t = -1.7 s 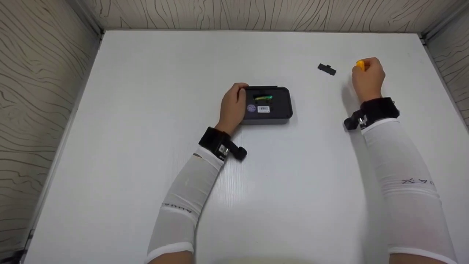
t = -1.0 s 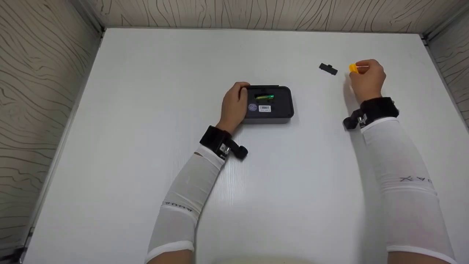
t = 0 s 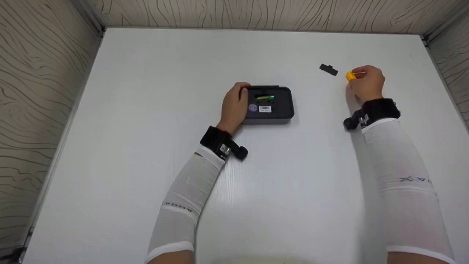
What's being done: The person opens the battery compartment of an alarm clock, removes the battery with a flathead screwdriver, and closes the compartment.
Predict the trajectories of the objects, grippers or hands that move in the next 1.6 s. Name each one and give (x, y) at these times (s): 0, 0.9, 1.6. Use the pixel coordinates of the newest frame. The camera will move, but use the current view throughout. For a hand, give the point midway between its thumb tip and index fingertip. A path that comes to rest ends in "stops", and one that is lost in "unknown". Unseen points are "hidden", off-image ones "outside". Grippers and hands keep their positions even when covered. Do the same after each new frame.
right hand: (357, 82) (357, 84) (347, 73)

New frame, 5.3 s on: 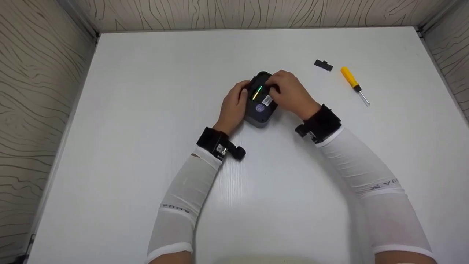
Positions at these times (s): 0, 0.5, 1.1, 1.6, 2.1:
right hand: (274, 94) (270, 96) (265, 96) (260, 96) (259, 98)

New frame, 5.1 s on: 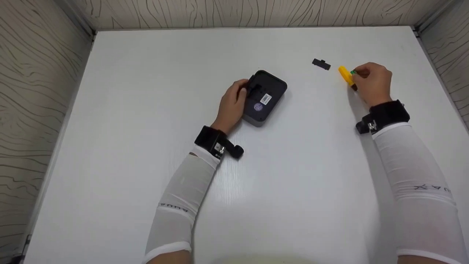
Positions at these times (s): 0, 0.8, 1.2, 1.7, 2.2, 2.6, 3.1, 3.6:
green and gold battery: (354, 73) (373, 72) (373, 75) (373, 77) (372, 78) (373, 78) (374, 76) hidden
right hand: (359, 78) (379, 78) (380, 81) (378, 84) (378, 84) (379, 84) (380, 79) (349, 66)

